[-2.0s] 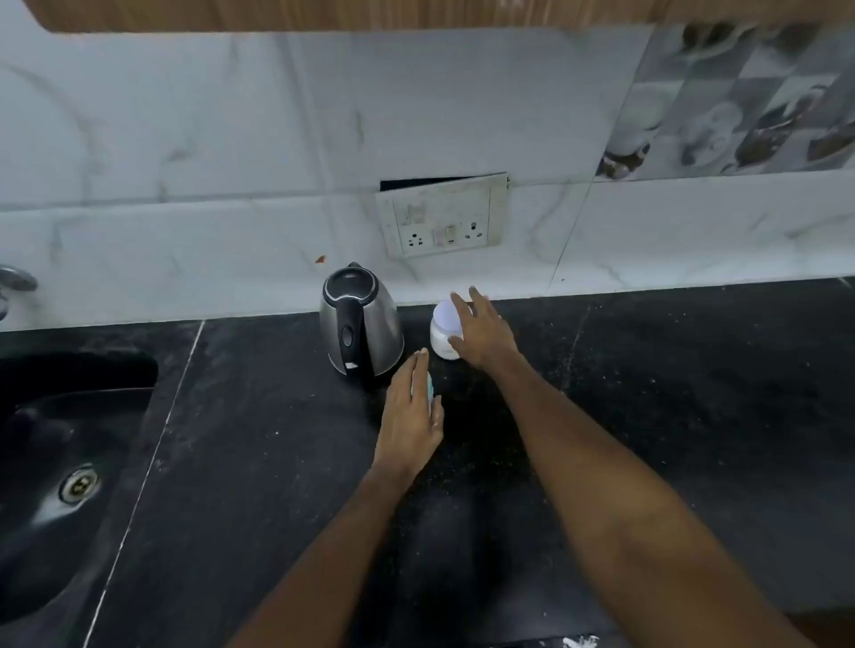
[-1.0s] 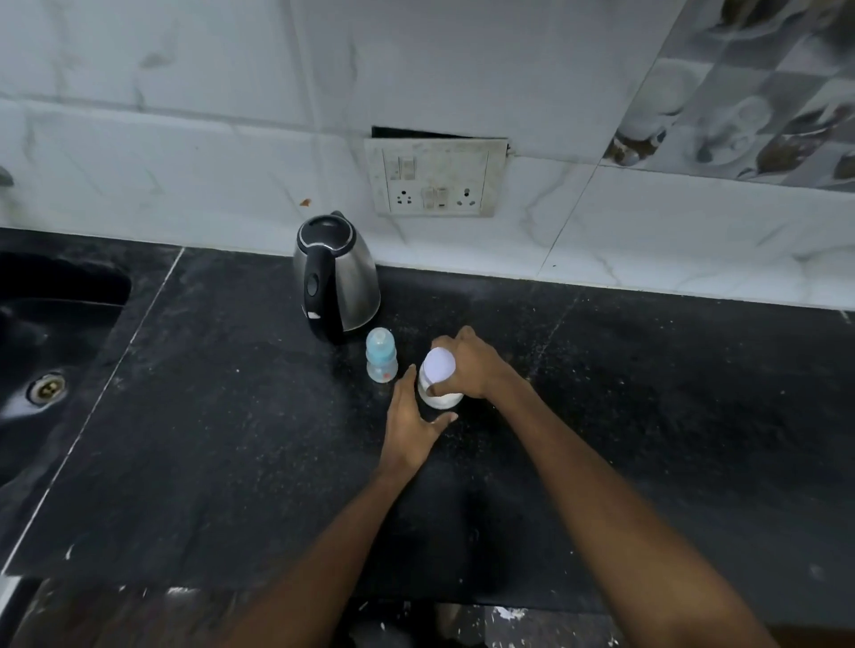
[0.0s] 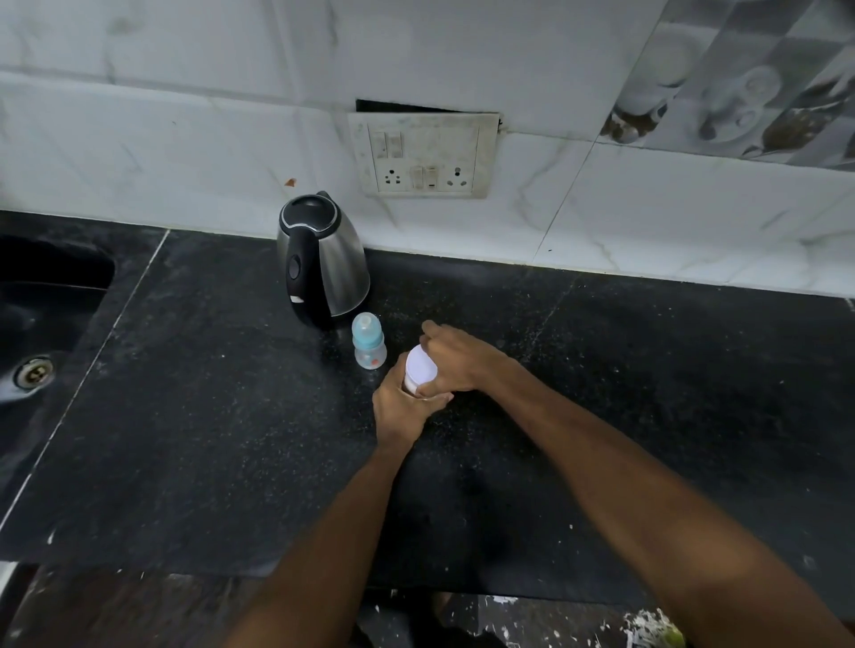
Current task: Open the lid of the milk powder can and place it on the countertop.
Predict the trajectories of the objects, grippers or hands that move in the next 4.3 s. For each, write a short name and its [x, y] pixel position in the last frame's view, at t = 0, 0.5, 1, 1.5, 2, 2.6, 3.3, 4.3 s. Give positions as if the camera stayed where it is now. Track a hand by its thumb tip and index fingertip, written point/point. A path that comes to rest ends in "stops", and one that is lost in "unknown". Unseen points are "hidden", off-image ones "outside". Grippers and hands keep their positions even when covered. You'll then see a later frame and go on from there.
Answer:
white milk powder jar: [418, 381] [435, 375] [446, 381] [444, 365] [434, 372] [434, 376] [433, 374] [435, 363]
lavender jar lid: [422, 365] [434, 346] [435, 334] [437, 337] [430, 347] [429, 353] [425, 349] [457, 315]
left hand: [456, 400]/[424, 359] [475, 390]/[438, 350] [470, 396]/[443, 351] [465, 395]/[428, 341] [461, 399]/[428, 345] [438, 389]/[420, 351] stops
right hand: [419, 390]/[430, 351] [419, 360]/[436, 331] [413, 347]/[423, 337] [441, 367]/[416, 338] [430, 371]/[422, 334] [433, 369]/[411, 339] [418, 361]/[424, 335] [447, 336]/[450, 297]

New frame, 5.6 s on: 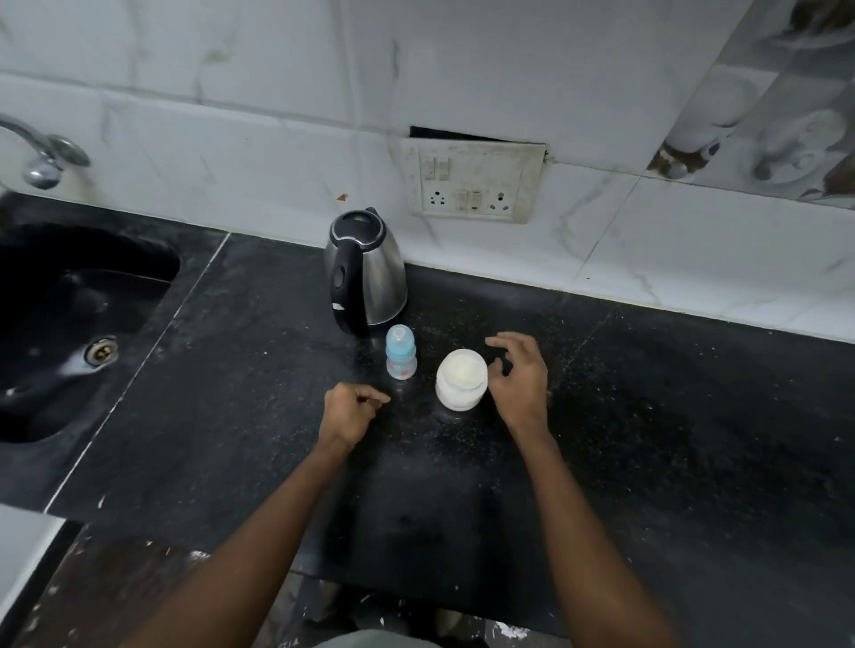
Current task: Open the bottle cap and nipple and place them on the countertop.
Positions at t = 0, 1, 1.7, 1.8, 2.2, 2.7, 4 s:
clear baby bottle: [401, 366] [385, 363] [375, 391] [374, 392] [361, 386] [342, 388] [343, 379]
clear bottle cap: [399, 337] [394, 343] [383, 347] [382, 345] [380, 313] [397, 315] [385, 362]
bottle nipple with blue ring: [401, 349] [389, 351] [373, 372] [375, 369] [367, 362] [347, 364] [346, 352]
left hand: [368, 408]/[386, 404] [404, 377]/[393, 355] [398, 396]/[386, 375] [397, 395]/[386, 374] [380, 393]/[368, 367] [362, 395]/[347, 367] [365, 383]/[350, 360]
right hand: [502, 367]/[489, 345] [384, 360]/[391, 334] [359, 339]/[396, 337] [361, 340]/[394, 337] [352, 315]/[378, 314] [382, 325]/[401, 306] [331, 302]/[363, 339]

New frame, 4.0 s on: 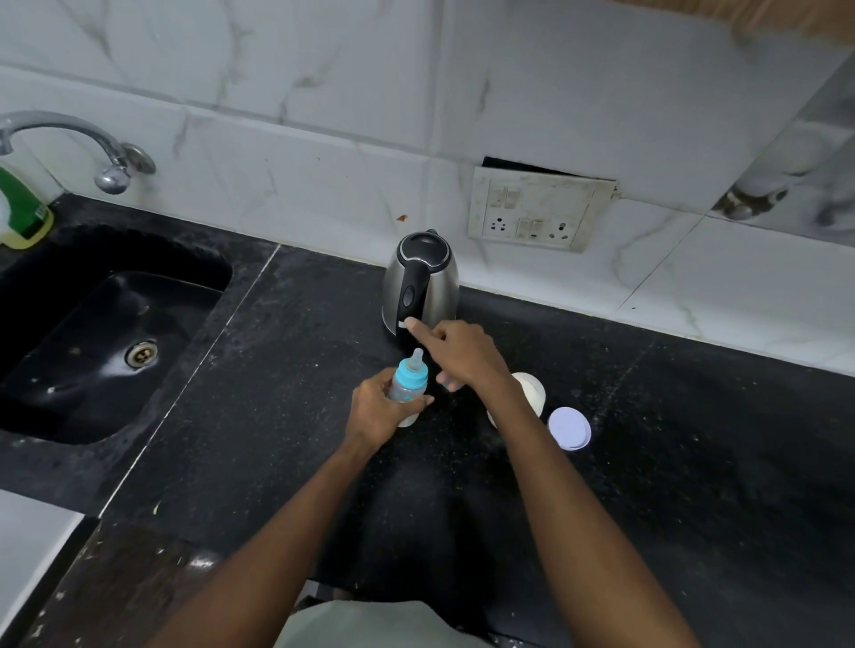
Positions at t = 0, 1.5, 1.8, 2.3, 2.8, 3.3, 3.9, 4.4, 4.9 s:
clear baby bottle: [406, 397] [418, 392] [418, 388] [423, 386] [423, 384] [424, 382] [382, 394] [354, 406] [363, 406]
bottle nipple with blue ring: [413, 370] [423, 366] [426, 365] [434, 364] [434, 363] [433, 360] [422, 355] [416, 381] [424, 384]
left hand: [431, 402]/[413, 378] [438, 399]/[427, 376] [439, 393]/[426, 370] [445, 393]/[432, 367] [443, 391]/[433, 367] [443, 391]/[429, 365] [403, 408]/[385, 383] [378, 418]/[363, 395] [386, 419]/[368, 395]
right hand: [410, 321]/[434, 359] [428, 370]/[419, 356] [414, 357]/[442, 355] [410, 344]/[455, 361] [407, 340]/[452, 361] [417, 361]/[443, 360] [425, 379]/[418, 342] [433, 386]/[408, 372] [441, 390]/[407, 360]

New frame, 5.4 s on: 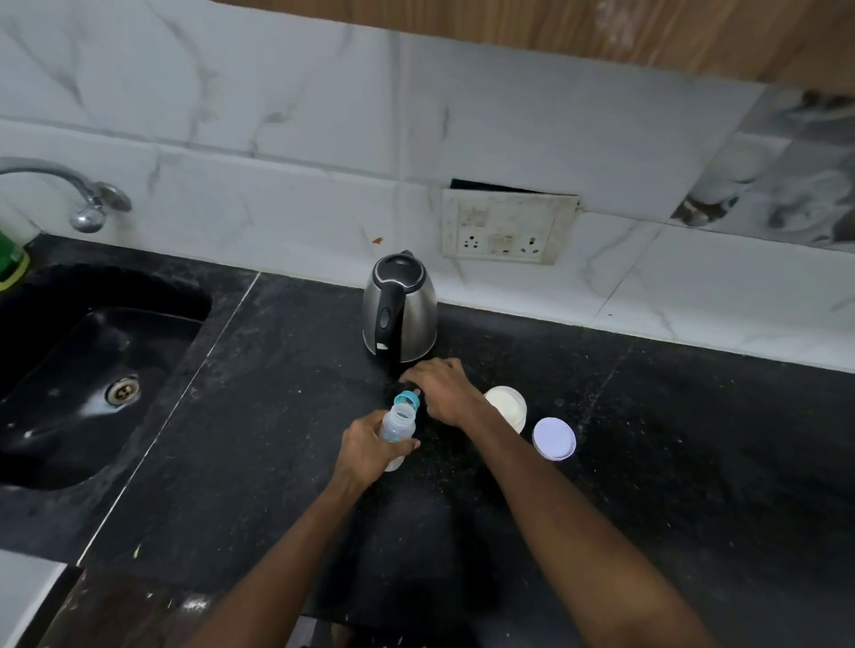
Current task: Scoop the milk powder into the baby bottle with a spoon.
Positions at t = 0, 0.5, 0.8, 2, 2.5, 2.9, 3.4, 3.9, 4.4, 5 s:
clear baby bottle: [397, 432] [434, 421] [445, 418] [447, 423] [448, 426] [443, 423] [441, 422] [443, 424] [449, 426] [451, 433]
pale green measuring spoon: hidden hidden hidden hidden hidden hidden hidden [514, 396] [509, 410] [504, 412]
left hand: [418, 447]/[401, 420] [456, 438]/[439, 414] [464, 435]/[449, 414] [469, 438]/[451, 412] [469, 439]/[453, 412] [464, 438]/[444, 411] [463, 436]/[440, 410] [466, 437]/[443, 413] [472, 441]/[453, 416] [474, 449]/[452, 425]
right hand: [431, 398]/[405, 374] [529, 382]/[525, 379] [523, 399]/[520, 398] [510, 424]/[516, 402] [498, 409]/[519, 418] [496, 429]/[512, 407] [498, 399]/[505, 401] [519, 399]/[521, 400] [513, 416]/[512, 418] [509, 414]/[509, 417]

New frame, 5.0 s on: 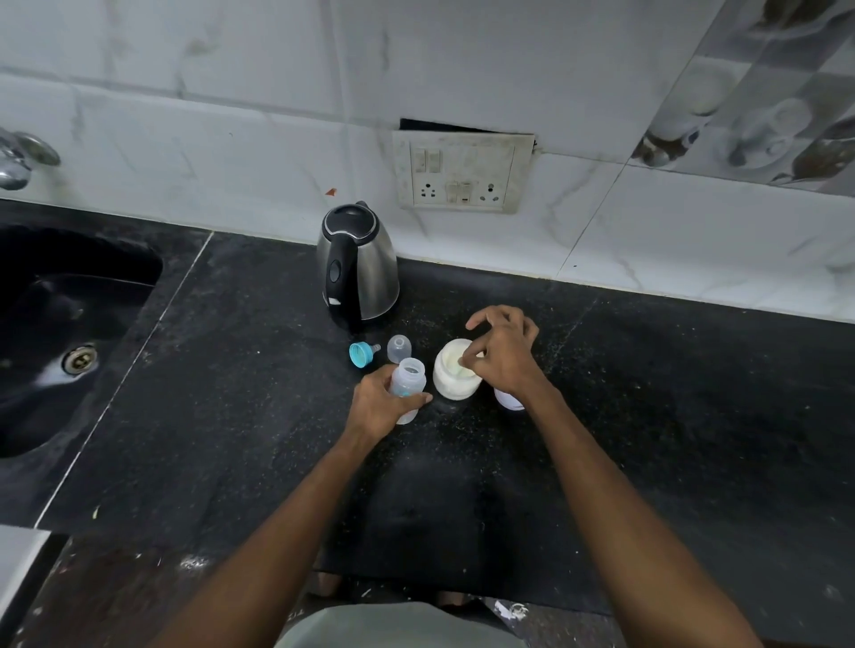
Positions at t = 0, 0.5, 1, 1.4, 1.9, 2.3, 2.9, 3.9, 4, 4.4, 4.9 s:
clear baby bottle: [407, 386] [410, 385] [408, 385] [411, 377] [413, 365] [409, 355] [394, 353] [393, 352] [392, 350] [395, 353] [394, 357]
pale green measuring spoon: [460, 363] [459, 361] [466, 357] [482, 356] [486, 336] [466, 319] [419, 334] [406, 348] stops
left hand: [429, 401]/[409, 378] [432, 399]/[410, 375] [429, 398]/[410, 375] [434, 389]/[404, 364] [433, 381]/[409, 349] [431, 373]/[408, 341] [418, 369]/[399, 334] stops
right hand: [465, 365]/[464, 368] [458, 356]/[461, 360] [468, 348]/[475, 346] [500, 352]/[512, 347] [510, 337]/[516, 336] [496, 321]/[499, 317] [442, 330]/[456, 327] [427, 355]/[431, 352] [427, 353]/[429, 347] [431, 356]/[432, 353] [428, 356]/[430, 355]

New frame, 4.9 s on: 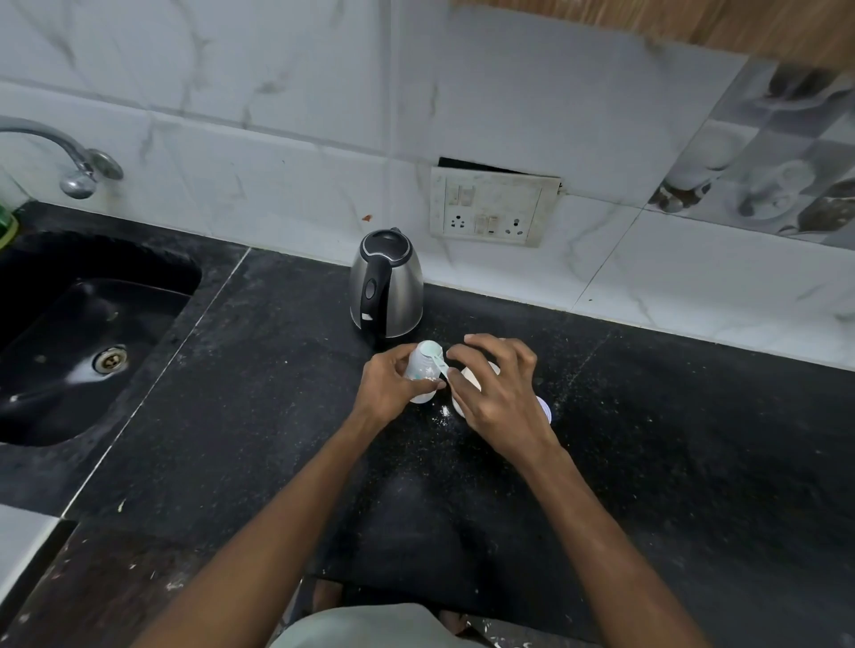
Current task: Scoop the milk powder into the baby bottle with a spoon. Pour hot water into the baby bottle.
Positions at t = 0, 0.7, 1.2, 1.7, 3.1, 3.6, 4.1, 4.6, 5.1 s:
clear baby bottle: [422, 371] [422, 372] [421, 371] [407, 385] [391, 404] stops
pale green measuring spoon: [440, 362] [441, 362] [456, 348] [494, 367] hidden [476, 380] stops
steel electric kettle: [386, 285] [386, 285] [386, 285] [386, 285] [386, 285] [385, 280] [388, 284] [392, 276] [397, 256]
left hand: [442, 388]/[431, 353] [442, 387]/[428, 354] [438, 389]/[425, 354] [425, 402]/[408, 370] [367, 416]/[368, 390] [308, 402]/[336, 367] [275, 392]/[298, 376] [263, 382]/[287, 376] [316, 379]/[335, 372]
right hand: [459, 370]/[462, 369] [461, 373]/[462, 372] [479, 360]/[486, 359] [511, 377]/[514, 376] [446, 366]/[433, 362] [356, 302]/[365, 309] [353, 296]/[357, 310] [372, 273]/[371, 293] [385, 266]/[401, 292]

